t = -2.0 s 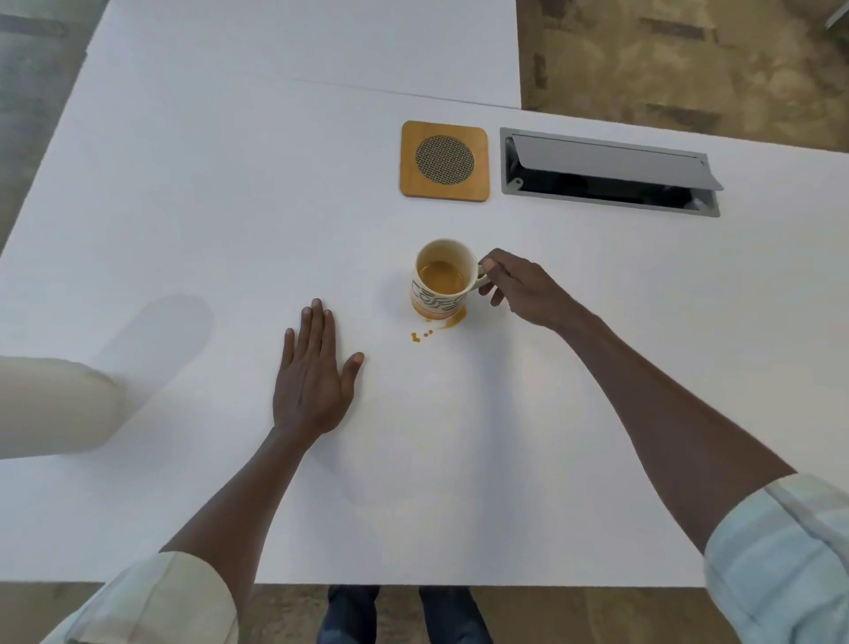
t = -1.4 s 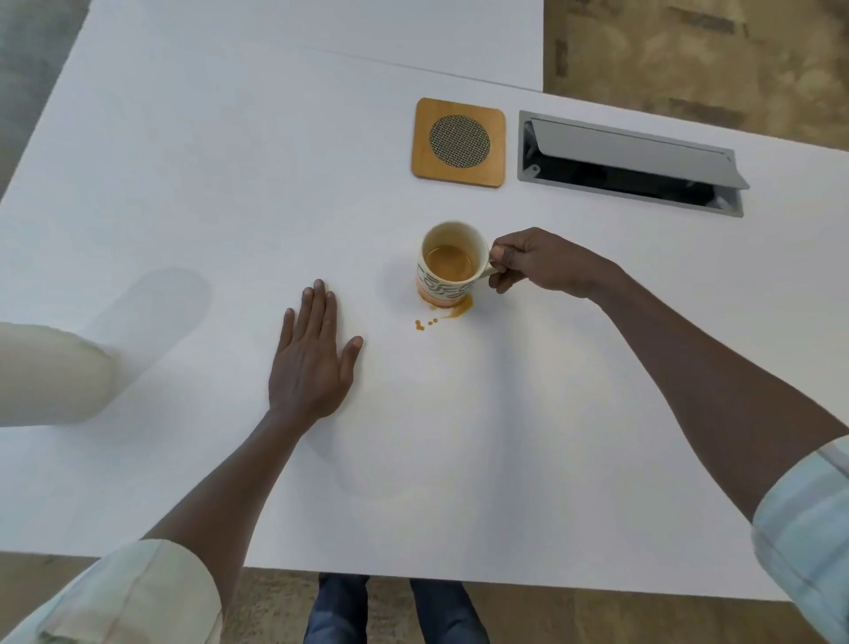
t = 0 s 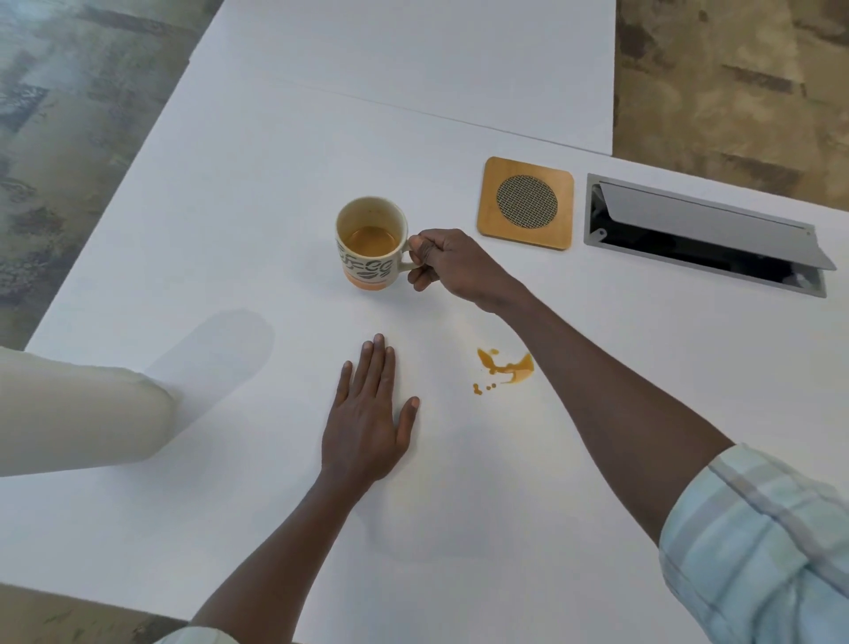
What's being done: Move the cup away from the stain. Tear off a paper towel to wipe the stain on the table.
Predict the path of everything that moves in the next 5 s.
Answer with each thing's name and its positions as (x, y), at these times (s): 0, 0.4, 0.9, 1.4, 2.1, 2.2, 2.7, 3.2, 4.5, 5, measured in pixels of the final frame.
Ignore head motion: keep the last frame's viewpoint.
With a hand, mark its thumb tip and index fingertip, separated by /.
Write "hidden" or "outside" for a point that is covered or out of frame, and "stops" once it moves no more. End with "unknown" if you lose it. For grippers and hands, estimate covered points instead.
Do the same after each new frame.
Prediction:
patterned ceramic mug: (371, 243) (329, 231) (319, 235) stops
white paper towel roll: (77, 413) (77, 413) (77, 413) (77, 413) (77, 413) (77, 413) (77, 413) (95, 387) (137, 391) (147, 401)
white paper towel sheet: hidden hidden hidden hidden hidden hidden hidden hidden (152, 410) (186, 424)
left hand: (408, 397)/(383, 350) (407, 398)/(383, 350) (405, 397)/(383, 350) (406, 396)/(383, 349) (372, 406)/(364, 362) (354, 400)/(347, 358) (59, 369)/(51, 328) outside (89, 455)/outside (118, 459)/outside
right hand: (413, 239)/(418, 267) (370, 227)/(377, 255) (360, 231)/(367, 256) (356, 229)/(358, 256) (376, 282)/(371, 292) (371, 302)/(363, 314) (220, 358)/(207, 359) (81, 377)/(79, 372) (175, 355)/(195, 373) (241, 378)/(242, 390)

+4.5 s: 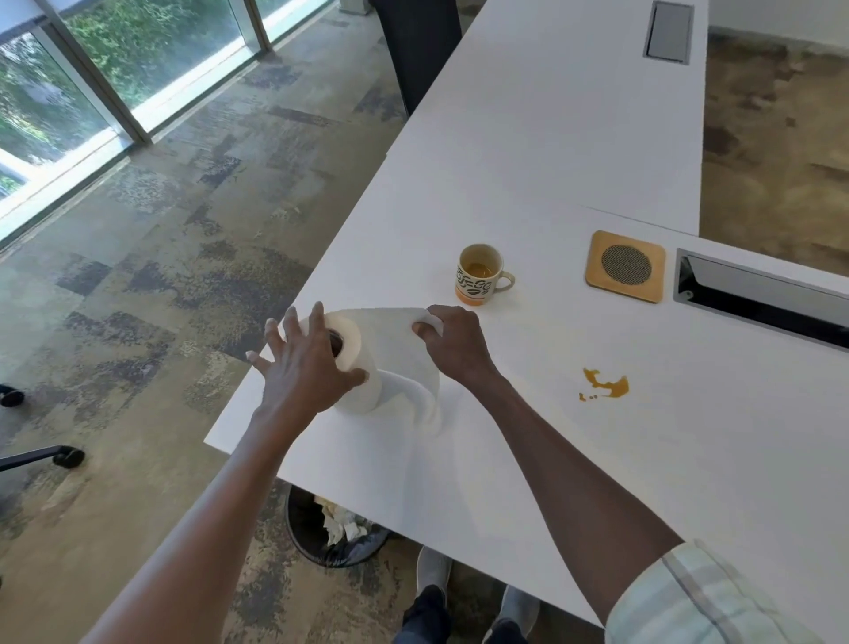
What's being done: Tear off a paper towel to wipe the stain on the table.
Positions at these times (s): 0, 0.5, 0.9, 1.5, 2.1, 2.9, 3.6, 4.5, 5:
white paper towel roll: (344, 361) (351, 369) (362, 372) (356, 376) (353, 375) (326, 363) (320, 356) (337, 352) (359, 358)
white paper towel sheet: (402, 356) (419, 368) (406, 383) (421, 398) (410, 395) (396, 405) (408, 407) (466, 422) (522, 415)
left hand: (366, 376)/(313, 302) (383, 380)/(330, 308) (362, 399)/(364, 327) (370, 384)/(362, 336) (356, 381)/(351, 338) (334, 364)/(325, 320) (308, 330)/(291, 304) (336, 326)/(309, 299) (390, 355)/(354, 303)
right hand: (421, 326)/(428, 338) (455, 345)/(455, 352) (392, 346)/(386, 312) (381, 338)/(377, 351) (374, 340)/(362, 339) (387, 360)/(401, 375) (438, 380)/(456, 385) (522, 408)/(528, 419) (566, 388)/(577, 413)

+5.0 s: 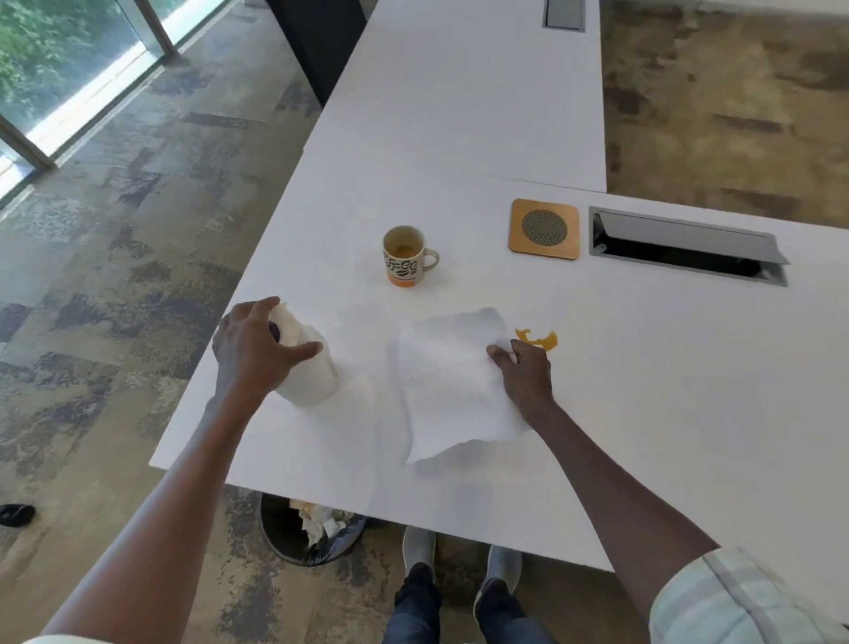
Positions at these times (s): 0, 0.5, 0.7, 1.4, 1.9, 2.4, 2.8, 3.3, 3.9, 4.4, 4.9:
white paper towel sheet: (456, 381) (492, 346) (503, 350) (532, 379) (544, 394) (535, 369) (528, 347) (530, 347) (537, 342) (523, 349) (513, 345)
left hand: (317, 345)/(275, 300) (438, 326)/(392, 316) (466, 335)/(457, 342) (458, 352)/(482, 348) (492, 375)/(488, 370) (484, 362)/(491, 352) (480, 340)/(486, 328) (487, 355)/(501, 336) (484, 354)/(496, 328) (472, 360)/(476, 337) (469, 362)/(472, 339)
right hand: (492, 349)/(505, 371) (534, 323)/(531, 337) (557, 323)/(552, 343) (604, 375)/(586, 365) (594, 390)/(594, 381) (591, 374)/(582, 356) (585, 346)/(575, 335) (569, 361)/(551, 330) (509, 370)/(512, 335) (509, 354)/(544, 327) (505, 342)/(526, 323)

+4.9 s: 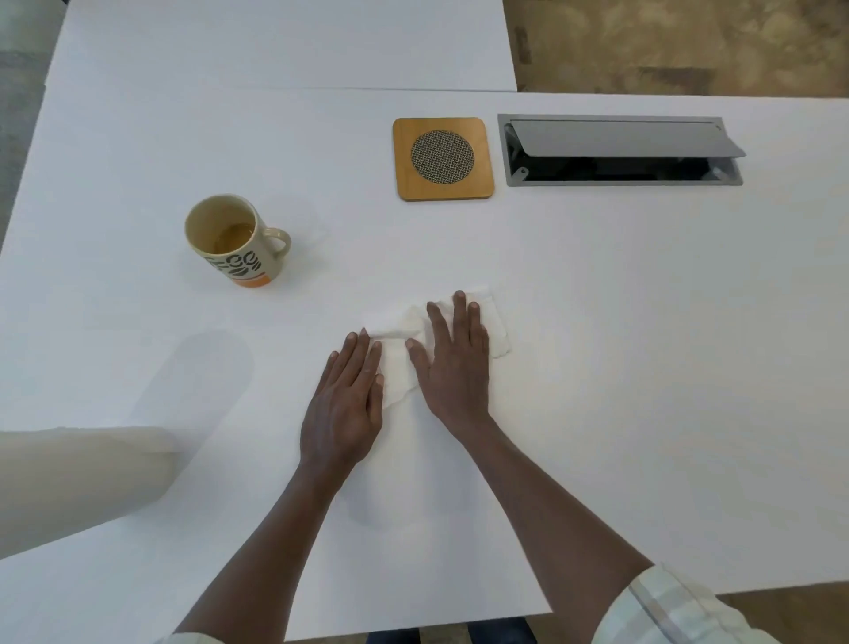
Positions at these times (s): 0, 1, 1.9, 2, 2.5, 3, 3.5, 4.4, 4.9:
white paper towel sheet: (427, 339) (440, 341) (448, 324) (443, 314) (476, 310) (436, 366) (396, 335) (423, 365) (387, 353)
left hand: (370, 377)/(370, 341) (355, 370)/(347, 343) (354, 371)/(345, 346) (354, 371)/(343, 343) (343, 369)/(331, 340) (329, 373)/(315, 339) (310, 381)/(288, 348) stops
right hand: (415, 339)/(439, 303) (396, 355)/(399, 345) (446, 350)/(433, 315) (442, 342)/(430, 303) (473, 341)/(459, 303) (453, 418)/(415, 381) (396, 380)/(368, 340) (445, 417)/(402, 382) (393, 401)/(360, 366)

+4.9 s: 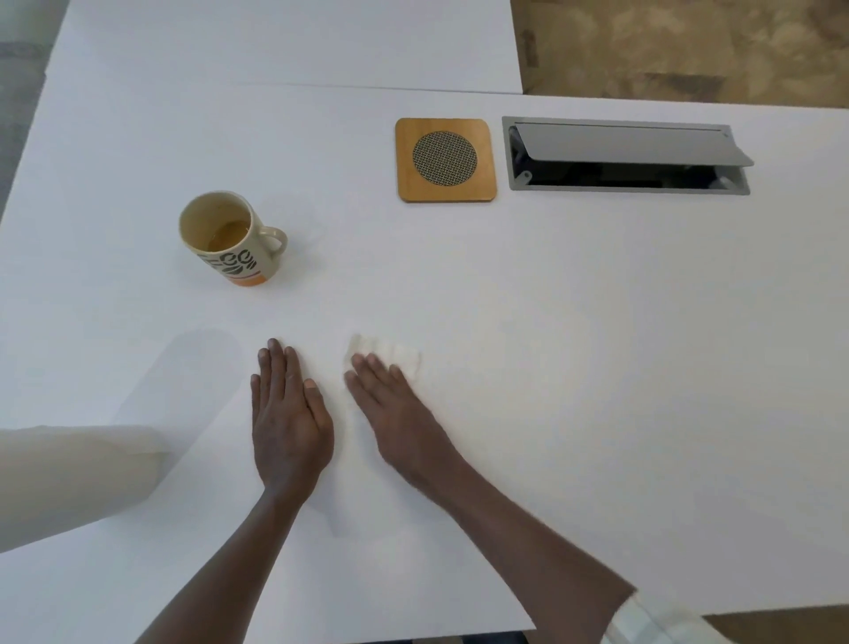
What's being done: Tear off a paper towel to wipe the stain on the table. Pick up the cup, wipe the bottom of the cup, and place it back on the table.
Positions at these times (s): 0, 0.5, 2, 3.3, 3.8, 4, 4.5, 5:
patterned ceramic mug: (229, 238) (229, 238) (229, 238) (228, 235) (210, 218) (184, 205) (111, 180) (116, 186)
white paper towel sheet: (382, 357) (509, 318) (486, 295) (419, 317) (368, 276) (324, 224) (270, 232) (279, 249)
left hand: (302, 383)/(280, 350) (301, 385)/(281, 351) (293, 396)/(282, 354) (276, 222)/(283, 228) (244, 240)/(252, 237) (196, 229)/(213, 236) (107, 203)/(137, 222) (116, 210)/(143, 228)
right hand: (388, 407)/(355, 369) (519, 361)/(491, 320) (478, 325)/(460, 281) (440, 306)/(419, 293) (387, 271)/(367, 250) (345, 229)/(327, 205) (262, 248)/(243, 220) (296, 285)/(256, 259)

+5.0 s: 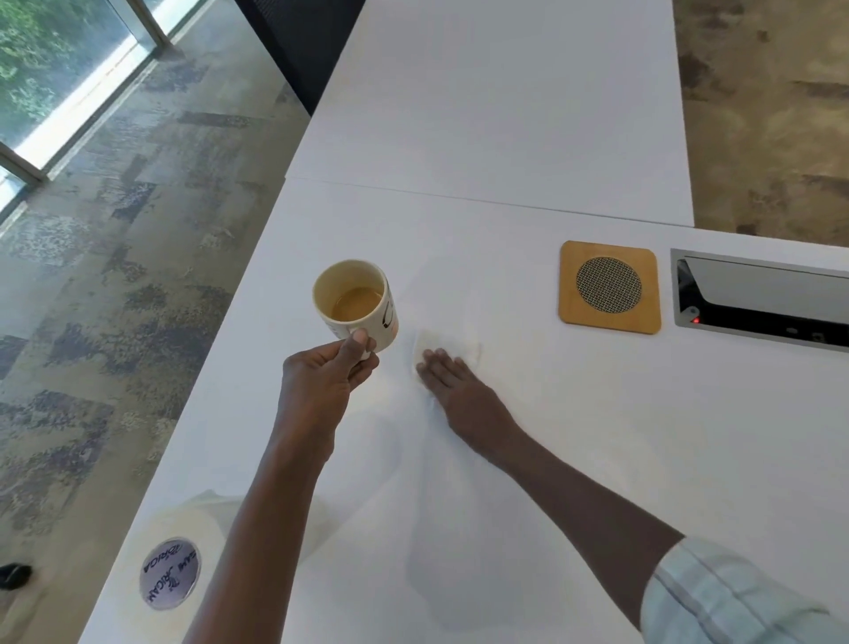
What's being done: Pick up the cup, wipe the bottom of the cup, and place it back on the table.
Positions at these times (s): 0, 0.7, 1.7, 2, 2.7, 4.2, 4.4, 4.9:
patterned ceramic mug: (356, 305) (359, 291) (361, 286) (379, 293) (444, 322) (486, 308) (477, 299) (459, 326)
white paper towel sheet: (446, 352) (435, 323) (383, 397) (439, 443) (515, 379) hidden (453, 381) (455, 395)
left hand: (361, 333)/(376, 348) (361, 320)/(374, 332) (367, 317)/(379, 327) (383, 325)/(394, 332) (445, 362)/(457, 377) (482, 349)/(499, 384) (472, 341)/(481, 366) (452, 368)/(455, 388)
right hand: (455, 387)/(425, 357) (434, 346)/(404, 317) (402, 432)/(355, 413) (460, 437)/(425, 425) (515, 375)/(505, 343) (458, 344)/(448, 315) (447, 362)/(431, 337) (461, 382)/(443, 357)

